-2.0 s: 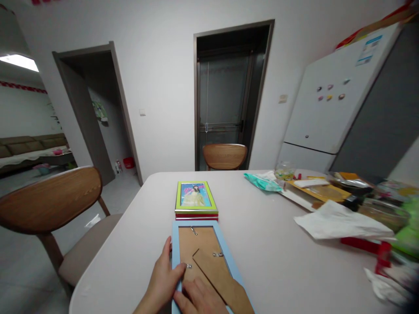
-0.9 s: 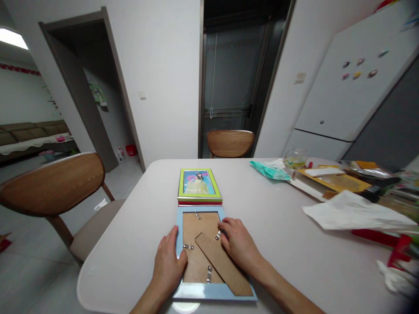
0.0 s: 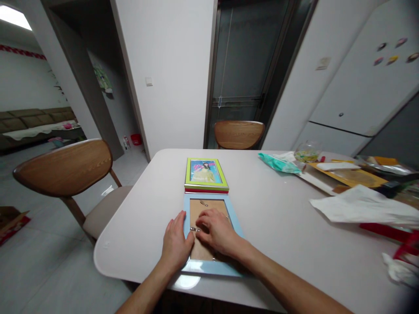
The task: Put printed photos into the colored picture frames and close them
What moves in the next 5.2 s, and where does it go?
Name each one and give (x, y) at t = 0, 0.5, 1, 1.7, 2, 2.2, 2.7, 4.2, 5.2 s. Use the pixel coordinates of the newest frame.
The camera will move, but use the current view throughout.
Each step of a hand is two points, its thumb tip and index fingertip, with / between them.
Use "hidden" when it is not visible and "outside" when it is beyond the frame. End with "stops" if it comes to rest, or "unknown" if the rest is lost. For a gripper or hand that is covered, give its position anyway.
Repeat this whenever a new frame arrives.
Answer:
light blue picture frame: (211, 229) (212, 230) (212, 230) (211, 230) (217, 234) (217, 234) (219, 236) (236, 235) (236, 235)
brown backing board with stand: (210, 228) (211, 228) (211, 228) (210, 228) (212, 228) (194, 226) (160, 229) stops
pink portrait photo with cream backing sheet: hidden hidden hidden hidden hidden hidden (218, 234) (192, 233) (243, 236)
left hand: (189, 231)/(185, 212) (188, 232)/(186, 213) (187, 232)/(185, 212) (186, 232)/(184, 213) (192, 227)/(186, 212) (180, 221)/(182, 211) (148, 221)/(139, 207) (186, 270)/(197, 237) (219, 266)/(215, 236)
right hand: (197, 228)/(196, 221) (203, 233)/(199, 228) (215, 251)/(211, 253) (219, 246)/(211, 231) (223, 238)/(213, 220) (212, 235)/(206, 219) (240, 224)/(238, 206) (225, 221)/(221, 205) (250, 216)/(245, 201)

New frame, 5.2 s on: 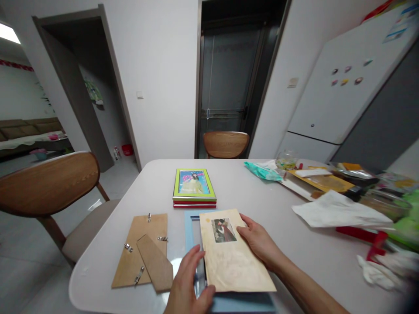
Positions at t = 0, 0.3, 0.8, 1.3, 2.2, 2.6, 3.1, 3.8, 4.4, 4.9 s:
light blue picture frame: (219, 257) (219, 257) (219, 257) (219, 257) (219, 257) (204, 244) (199, 246) (203, 243) (201, 245) (198, 246)
brown backing board with stand: (145, 249) (145, 249) (145, 249) (144, 247) (208, 245) (202, 243) (200, 245) stops
pink portrait photo with cream backing sheet: (230, 249) (221, 249) (211, 246) (211, 247) hidden hidden hidden hidden hidden hidden
left hand: (206, 285)/(202, 253) outside/(218, 277) (208, 305)/(214, 287) (135, 280)/(133, 259) (208, 283)/(207, 258) (201, 294)/(198, 271) (198, 300)/(195, 285) stops
right hand: (236, 229)/(231, 212) (228, 228)/(222, 214) (222, 233)/(219, 218) (156, 284)/(158, 253) (237, 271)/(226, 258) (221, 272)/(213, 260) (209, 297)/(200, 284) (219, 231)/(215, 233) (207, 238)/(201, 237) (186, 249)/(182, 248)

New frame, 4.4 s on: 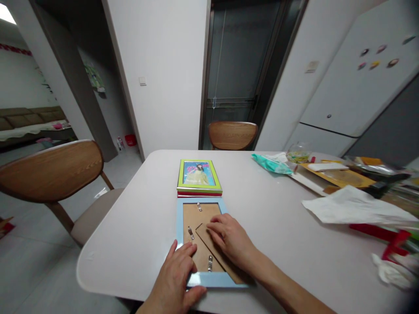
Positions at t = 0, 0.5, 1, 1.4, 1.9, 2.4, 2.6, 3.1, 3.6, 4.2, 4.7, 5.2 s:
light blue picture frame: (208, 239) (207, 239) (207, 239) (207, 239) (208, 237) (252, 223) (267, 207) (268, 204) (266, 208) stops
brown backing board with stand: (206, 236) (205, 236) (205, 237) (205, 237) (206, 236) (247, 225) hidden hidden hidden hidden hidden hidden
lime green picture frame: (198, 174) (198, 174) (198, 174) (198, 174) (198, 174) (198, 174) (198, 174) (198, 174) (198, 174) (217, 206) (208, 246) (206, 242)
yellow dress photo with backing sheets: (198, 174) (198, 174) (198, 174) (198, 174) (198, 174) (198, 174) (198, 174) (198, 174) (198, 173) (211, 210) hidden hidden
left hand: (201, 290)/(198, 276) (200, 290)/(198, 275) (199, 292)/(197, 277) (198, 290)/(197, 275) (200, 287)/(196, 274) (266, 286)/(250, 251) (261, 231)/(243, 205) (259, 229)/(254, 211) (192, 193)/(190, 180) (203, 199)/(197, 186) (180, 240)/(174, 215) (178, 244)/(176, 222)
right hand: (212, 229)/(205, 228) (190, 239)/(185, 239) (199, 205)/(198, 209) (199, 204)/(200, 203) (236, 201)/(230, 200) (255, 217)/(244, 208) (285, 201)/(284, 191) (285, 197)/(283, 189) (227, 184)/(227, 180) (228, 230)/(228, 197) (185, 299)/(176, 288) (227, 237)/(220, 228)

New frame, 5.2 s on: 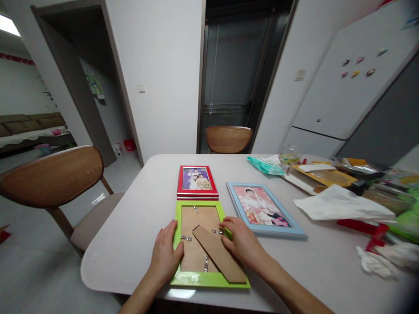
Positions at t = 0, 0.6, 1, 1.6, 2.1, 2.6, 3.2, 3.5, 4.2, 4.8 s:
lime green picture frame: (205, 240) (204, 235) (204, 235) (204, 235) (203, 235) (204, 235) (209, 240) (209, 237) (214, 233) (214, 237)
brown backing board with stand: (204, 238) (202, 232) (203, 230) (201, 233) (202, 234) (203, 233) (203, 230) (164, 234) (142, 237) (142, 237)
yellow dress photo with backing sheets: hidden hidden hidden hidden hidden hidden hidden (208, 234) (208, 227) (175, 234)
left hand: (179, 242)/(177, 221) (180, 238)/(177, 217) (180, 236)/(178, 218) (179, 238)/(178, 218) (179, 238)/(178, 218) (179, 237)/(179, 218) (187, 228)/(183, 216) (161, 225)/(162, 221) (210, 236)/(199, 212) (161, 229)/(155, 211)
right hand: (224, 234)/(218, 226) (215, 221)/(211, 217) (184, 230)/(184, 234) (193, 209)/(193, 212) (194, 208)/(191, 207) (203, 255)/(202, 256) (208, 235)/(201, 222) (217, 224)/(215, 212) (228, 218)/(230, 199) (232, 226)/(231, 210)

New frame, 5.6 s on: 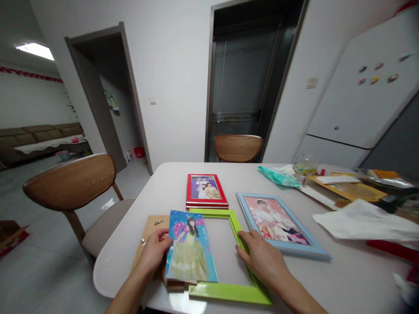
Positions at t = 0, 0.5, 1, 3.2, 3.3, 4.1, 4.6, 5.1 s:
yellow dress photo with backing sheets: (190, 247) (246, 256) (219, 231) (215, 264) (225, 246) (222, 247) (216, 245) (216, 247)
left hand: (178, 238)/(175, 230) (221, 247)/(221, 241) (199, 230)/(199, 222) unknown

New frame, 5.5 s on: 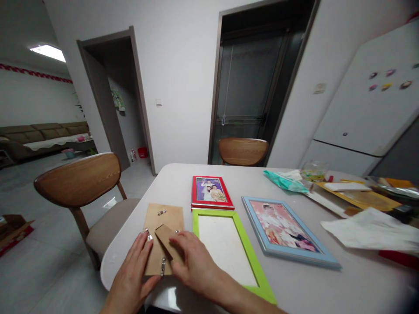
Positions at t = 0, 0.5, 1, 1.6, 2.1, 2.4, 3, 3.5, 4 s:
brown backing board with stand: (162, 238) (223, 247) (223, 245) (223, 246) (225, 247) (224, 247) stops
left hand: (154, 270)/(154, 242) (210, 278)/(212, 253) (224, 306)/(217, 273) (219, 302)/(215, 283) (217, 302)/(214, 283) (217, 300)/(214, 284) (217, 304)/(214, 286) (218, 302)/(215, 285) (216, 306)/(214, 284)
right hand: (176, 262)/(168, 241) (243, 274)/(231, 258) (235, 272)/(226, 264) (227, 275)/(224, 278) (243, 255)/(235, 251) (241, 239)/(237, 243) (226, 241)/(221, 241) (204, 250)/(206, 252) (211, 219)/(212, 224)

